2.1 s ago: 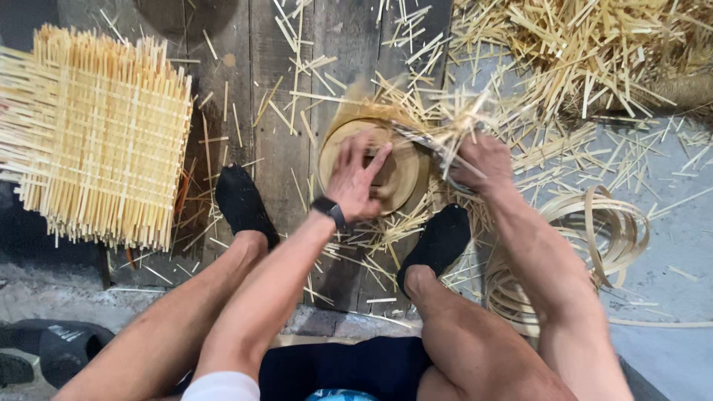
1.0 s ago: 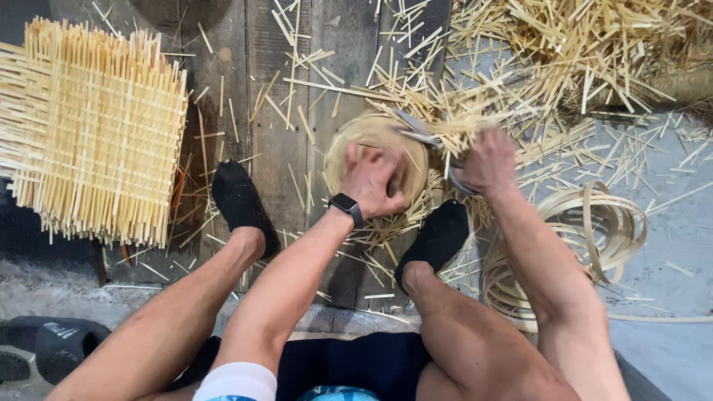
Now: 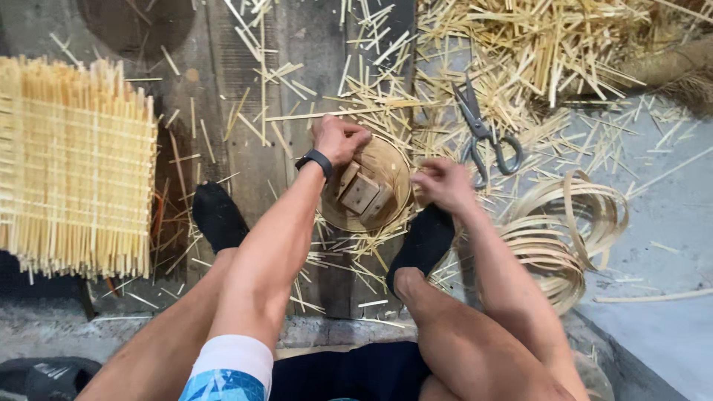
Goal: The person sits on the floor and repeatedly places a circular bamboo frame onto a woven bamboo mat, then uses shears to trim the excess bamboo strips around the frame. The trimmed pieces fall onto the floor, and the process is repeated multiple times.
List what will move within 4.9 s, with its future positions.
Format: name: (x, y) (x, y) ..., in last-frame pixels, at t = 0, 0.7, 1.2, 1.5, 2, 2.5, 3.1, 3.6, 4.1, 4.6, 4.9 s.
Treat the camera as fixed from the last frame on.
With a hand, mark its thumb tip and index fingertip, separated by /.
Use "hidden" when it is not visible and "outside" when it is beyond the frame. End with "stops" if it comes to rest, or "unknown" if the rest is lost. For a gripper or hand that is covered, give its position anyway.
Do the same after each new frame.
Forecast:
round wooden mold with handle: (362, 185) (362, 184) (360, 163) (358, 163) (390, 179) (417, 179) (400, 175) (351, 150) (349, 151) (349, 151) hidden
round woven bamboo tray: (363, 178) (362, 180) (361, 163) (359, 163) (386, 156) (324, 165) hidden hidden hidden hidden hidden
square woven bamboo mat: (72, 167) (72, 167) (72, 167) (72, 167) (72, 167) (72, 167) (72, 167) (72, 167) (63, 159) (204, 72) (349, 144)
left hand: (368, 135)/(362, 130) (317, 170)/(315, 167) (334, 197)/(338, 192) (343, 201)/(344, 196) (369, 177)/(369, 151) (278, 160)/(287, 164) (356, 145)/(360, 157) (238, 153)/(216, 133) (152, 175)/(134, 169) (246, 171)/(245, 145) (346, 216)/(356, 201)
right hand: (424, 176)/(432, 172) (403, 187)/(406, 185) (401, 190)/(398, 196) (395, 188)/(394, 194) (396, 175)/(386, 165) (459, 183)/(432, 169) (438, 175)/(413, 163) (390, 167)/(383, 161) (456, 149)/(449, 151) (461, 145)/(443, 142) (415, 161)/(416, 152)

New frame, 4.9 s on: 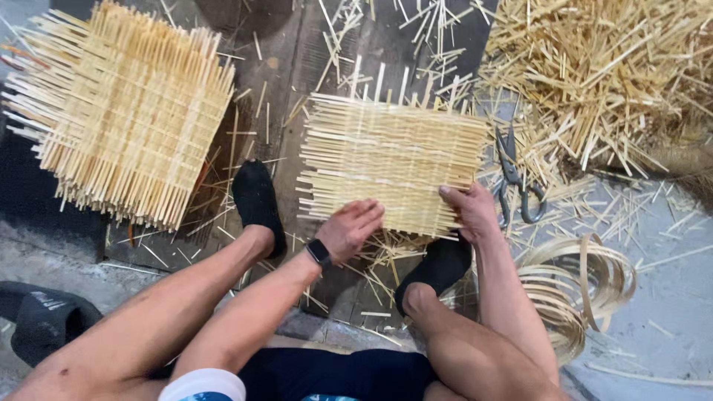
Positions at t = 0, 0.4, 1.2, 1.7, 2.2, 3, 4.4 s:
thin bamboo hoop: hidden hidden hidden (608, 283) (479, 211) (418, 192) (393, 138)
left hand: (370, 229)/(383, 216) (368, 220)/(388, 176) (377, 219)/(403, 179) (407, 202)/(415, 160) (424, 129)/(433, 159) (383, 110)/(367, 129) (341, 127)/(337, 122)
right hand: (445, 192)/(445, 184) (434, 194)/(437, 191) (591, 238)/(612, 242) (623, 270)/(626, 262) (580, 152)/(556, 172) (506, 152)/(513, 188) (448, 135)/(453, 132)

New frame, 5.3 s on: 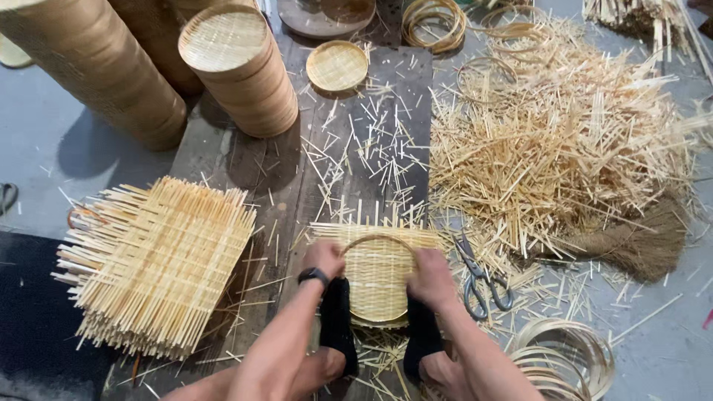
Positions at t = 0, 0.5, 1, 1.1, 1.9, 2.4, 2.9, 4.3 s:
metal shears: (477, 274) (477, 274) (477, 274) (477, 274) (477, 274) (477, 274) (472, 267) (438, 248)
round wooden mold with handle: hidden hidden hidden hidden hidden (411, 245) (386, 252) (388, 259)
square woven bamboo mat: (377, 273) (381, 272) (376, 287) (376, 291) (375, 282) (402, 243) (381, 252) (385, 259)
thin bamboo hoop: (378, 280) (381, 274) (375, 287) (375, 290) (375, 282) (409, 246) (386, 252) (388, 259)
left hand: (345, 257)/(338, 247) (370, 233)/(370, 232) (371, 235)/(368, 242) (372, 238)/(366, 245) (366, 233)/(363, 246) (390, 273)/(402, 257) (405, 254)/(362, 231) (404, 280)/(393, 238)
right hand: (404, 284)/(409, 261) (355, 316)/(359, 274) (381, 239)/(381, 241) (383, 243)/(385, 246) (403, 249)/(399, 246) (512, 282)/(519, 284) (466, 304)/(473, 297) (439, 281)/(452, 280)

